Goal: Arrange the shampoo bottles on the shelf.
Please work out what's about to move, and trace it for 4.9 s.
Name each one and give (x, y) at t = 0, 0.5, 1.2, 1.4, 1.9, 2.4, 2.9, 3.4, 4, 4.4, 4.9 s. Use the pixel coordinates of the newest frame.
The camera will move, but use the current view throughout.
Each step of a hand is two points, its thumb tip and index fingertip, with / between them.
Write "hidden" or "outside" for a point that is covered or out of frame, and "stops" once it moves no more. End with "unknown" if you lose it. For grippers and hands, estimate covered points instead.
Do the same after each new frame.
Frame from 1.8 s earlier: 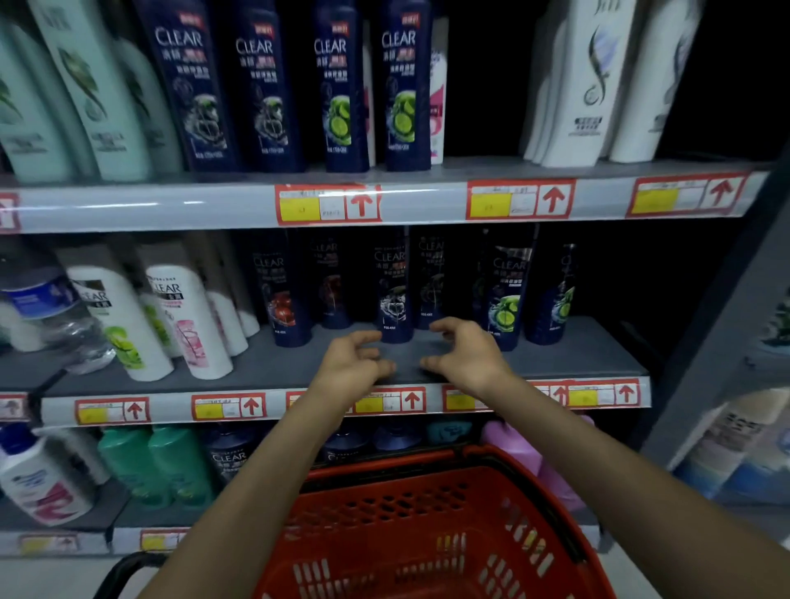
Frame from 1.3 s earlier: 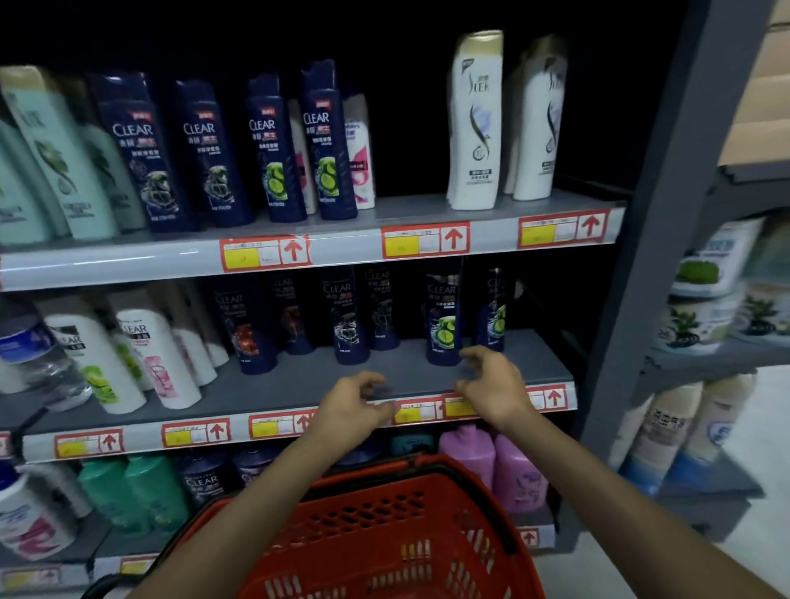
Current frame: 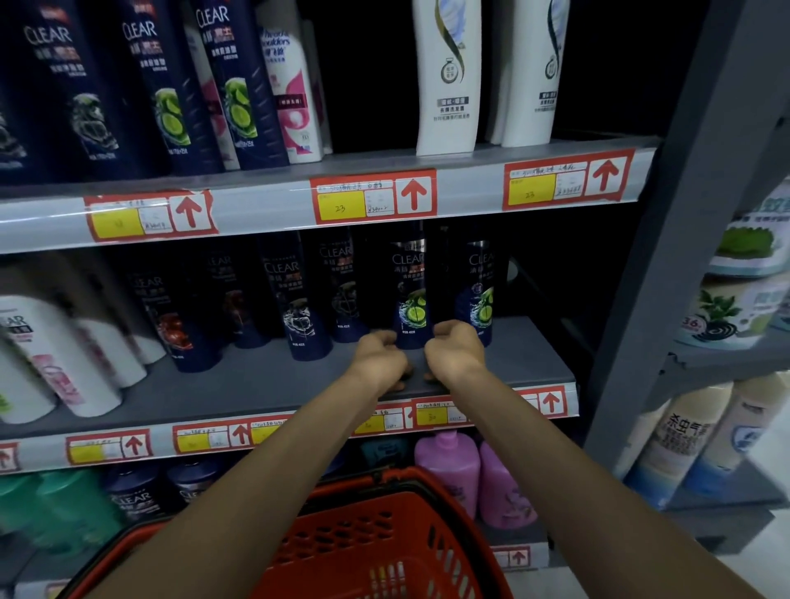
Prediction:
dark blue Clear shampoo bottle with lime picture: (476, 288) (474, 288) (457, 287) (456, 285) (454, 285) (456, 280) (458, 277) (455, 293) stops
white Clear shampoo bottle with pink label: (44, 347) (44, 347) (44, 347) (44, 347) (44, 347) (44, 347) (44, 347) (44, 347) (46, 337) (23, 349) outside
left hand: (403, 367)/(394, 335) (452, 362)/(450, 320) (443, 359)/(436, 327) (445, 363)/(437, 329) (411, 331)/(380, 329) (412, 327)/(388, 322) (372, 355)/(350, 341) (61, 398)/(37, 404) (66, 389)/(61, 375) (55, 408)/(38, 380) (58, 417)/(66, 348)
right hand: (436, 351)/(434, 329) (484, 341)/(490, 319) (472, 324)/(480, 315) (468, 326)/(478, 314) (455, 329)/(482, 312) (454, 327)/(477, 313) (434, 321)/(453, 307) (140, 411)/(154, 392) (87, 389)/(104, 372) (99, 405)/(126, 365) (196, 429)/(264, 335)

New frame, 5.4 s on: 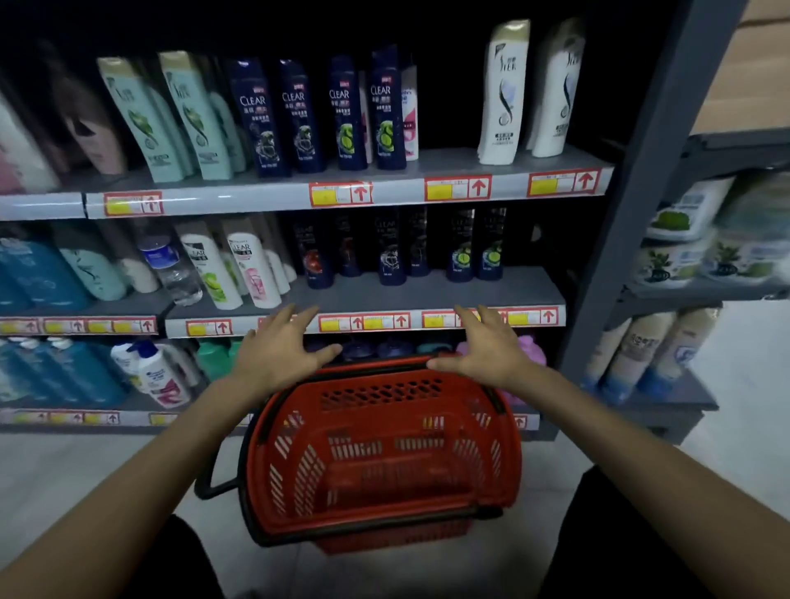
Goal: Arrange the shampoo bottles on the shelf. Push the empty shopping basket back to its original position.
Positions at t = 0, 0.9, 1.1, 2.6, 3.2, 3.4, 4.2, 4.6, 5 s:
empty red shopping basket with black handles: (383, 451) (394, 515) (389, 540) outside outside outside outside hidden hidden
left hand: (343, 343)/(315, 303) (289, 427)/(251, 412) (268, 434)/(242, 436) outside outside outside unknown
right hand: (426, 362)/(458, 303) (480, 415)/(500, 399) (496, 429)/(502, 417) unknown

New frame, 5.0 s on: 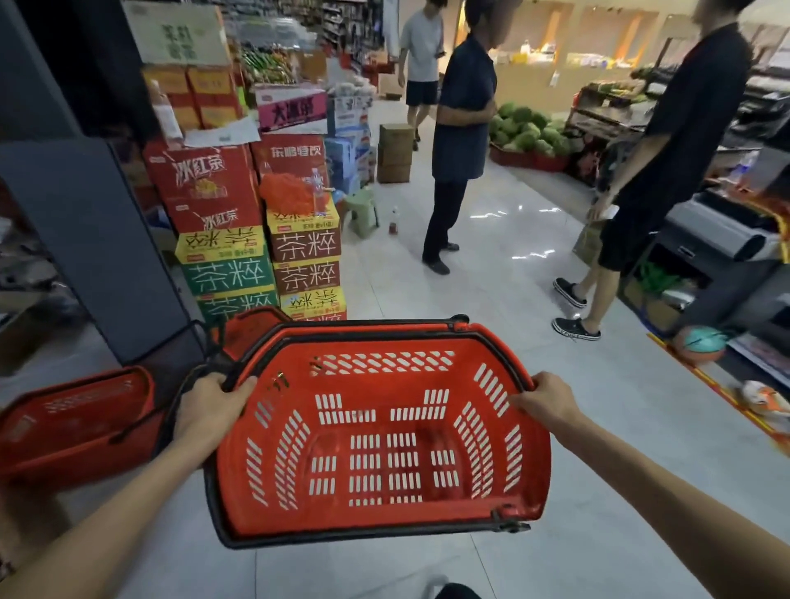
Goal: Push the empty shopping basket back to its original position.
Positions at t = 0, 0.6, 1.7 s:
empty red shopping basket with black handles: (379, 432) (401, 313) (396, 238)
left hand: (257, 379)/(241, 396) (326, 293)/(315, 298) (348, 226)/(328, 236)
right hand: (513, 408)/(516, 404) (476, 299)/(480, 297) (455, 238)/(465, 236)

